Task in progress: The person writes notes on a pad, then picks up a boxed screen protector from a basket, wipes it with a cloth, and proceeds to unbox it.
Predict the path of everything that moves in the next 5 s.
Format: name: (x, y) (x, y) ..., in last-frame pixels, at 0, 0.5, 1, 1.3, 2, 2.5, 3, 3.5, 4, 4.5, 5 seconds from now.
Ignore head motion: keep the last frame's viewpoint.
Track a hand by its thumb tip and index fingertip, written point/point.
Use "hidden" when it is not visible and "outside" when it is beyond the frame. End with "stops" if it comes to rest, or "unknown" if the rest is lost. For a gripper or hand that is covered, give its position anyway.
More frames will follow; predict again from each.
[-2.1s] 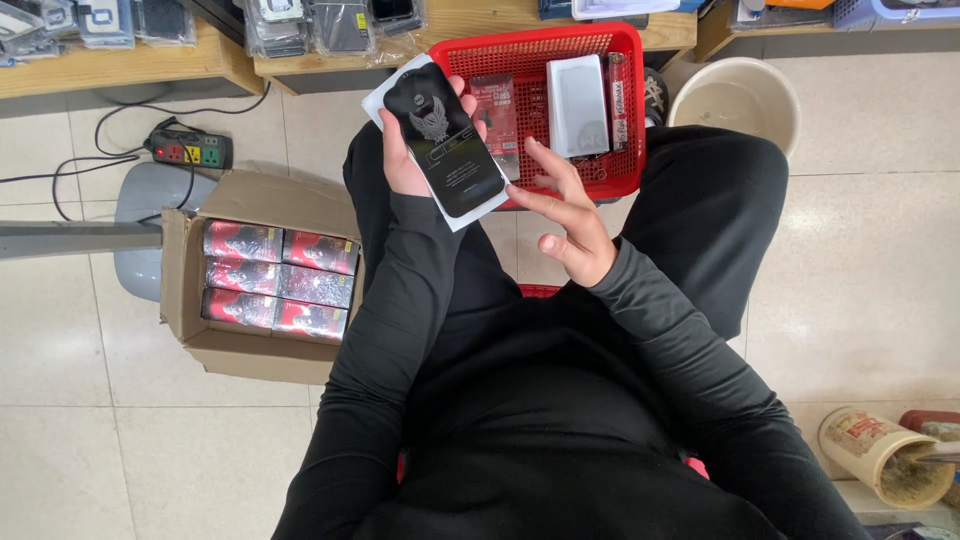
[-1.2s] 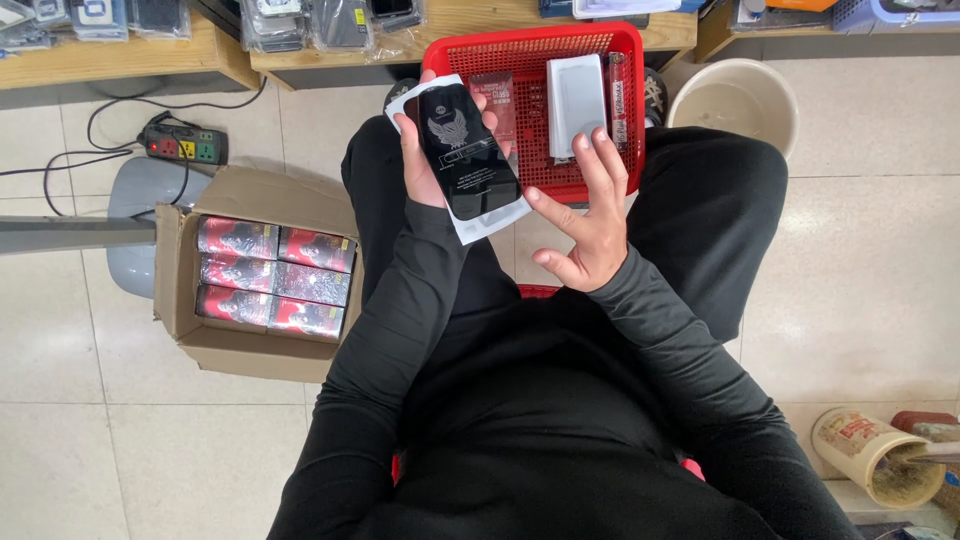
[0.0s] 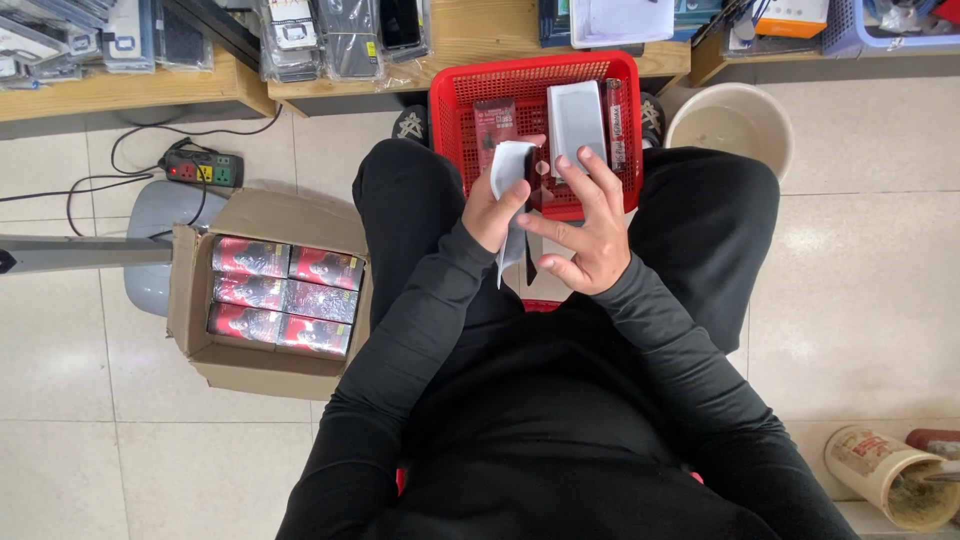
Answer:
black glass screen protector with eagle logo: (531, 214) (547, 226) (560, 218) (610, 216) (594, 210) (593, 211) (599, 218) (592, 212) (559, 195) (525, 178) (526, 182)
white paper sleeve: (509, 207) (529, 215) (533, 208) (499, 194) (522, 189) (515, 188) (519, 193) (530, 198) (534, 214) (497, 219) (496, 221)
left hand: (525, 184)/(534, 139) (570, 223)/(565, 150) (574, 225)/(538, 133) (520, 177)/(520, 142) (554, 187)/(531, 128) (552, 183)/(514, 123) (562, 207)/(535, 132) (563, 201)/(547, 144) (559, 196)/(574, 160) (481, 169)/(553, 175) (488, 169)/(554, 169)
right hand: (542, 267)/(519, 219) (572, 235)/(554, 184) (577, 197)/(590, 135) (673, 157)/(612, 121) (648, 164)/(599, 130) (654, 166)/(612, 134) (658, 164)/(599, 138) (646, 162)/(596, 130) (616, 174)/(612, 119) (583, 177)/(552, 169) (579, 179)/(553, 180)

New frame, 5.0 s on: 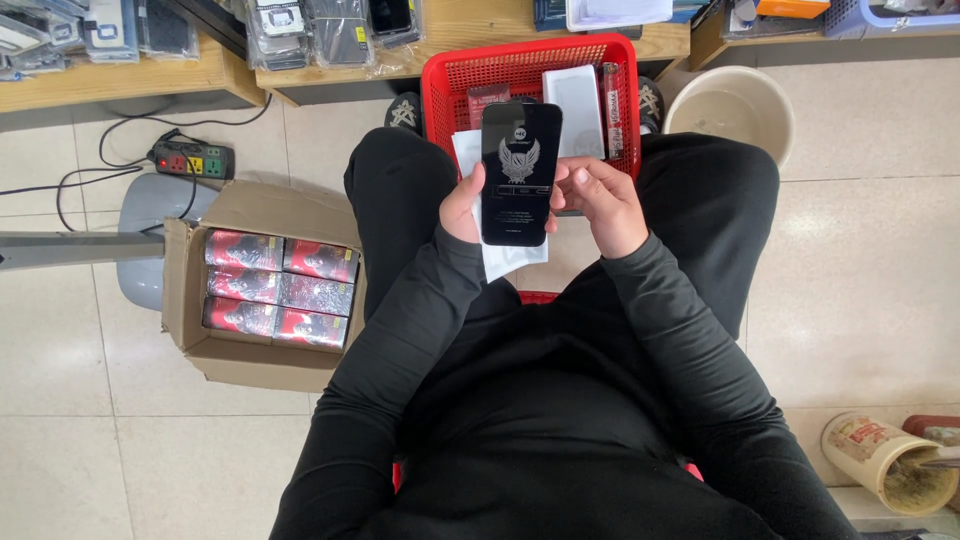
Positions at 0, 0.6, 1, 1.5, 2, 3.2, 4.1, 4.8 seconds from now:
black glass screen protector with eagle logo: (519, 172) (517, 170) (578, 220) (665, 189) (629, 202) (624, 207) (662, 160) (632, 157)
white paper sleeve: (489, 213) (490, 210) (536, 242) (551, 219) (559, 201) (560, 201) (556, 244) (561, 257)
left hand: (480, 159)/(548, 159) (477, 151)/(547, 159) (548, 185)/(605, 213) (556, 194)/(554, 202) (560, 200)/(537, 211) (558, 208)/(547, 202) (568, 204)/(568, 208) (576, 232)/(573, 234)
right hand: (574, 169)/(548, 170) (573, 166)/(547, 168) (627, 195)/(597, 134) (744, 127)/(665, 101) (671, 139)/(618, 118) (646, 142)/(611, 119) (742, 95)/(672, 84) (701, 95)/(623, 70)

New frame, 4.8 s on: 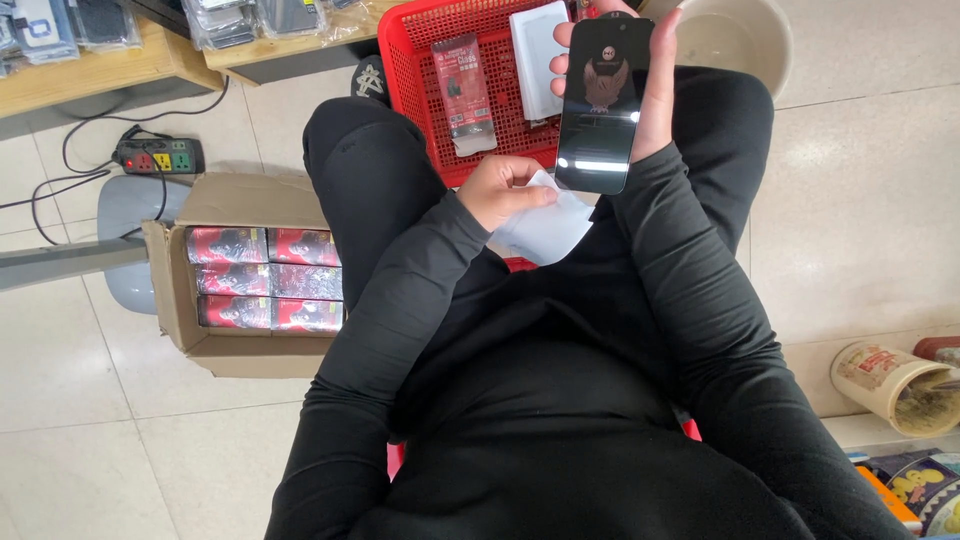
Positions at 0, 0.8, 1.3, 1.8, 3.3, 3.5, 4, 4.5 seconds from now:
black glass screen protector with eagle logo: (603, 104) (577, 103) (554, 118) hidden hidden hidden hidden hidden
white paper sleeve: (542, 222) (551, 201) (540, 190) (506, 158) (457, 129) (498, 86) (549, 136) (441, 10)
left hand: (555, 193)/(552, 196) (548, 163)/(559, 159) (510, 132)/(513, 138) (476, 103)/(471, 102) (368, 16)/(394, 9) (490, 100)/(491, 108) (541, 153)/(542, 142) (438, 53)/(439, 40)
right hand: (673, 21)/(584, 2) (639, 34)/(574, 25) (603, 55)/(560, 40) (511, 146)/(516, 88) (478, 202)/(475, 224) (499, 162)/(483, 164) (591, 58)/(576, 74) (651, 50)/(619, 91)

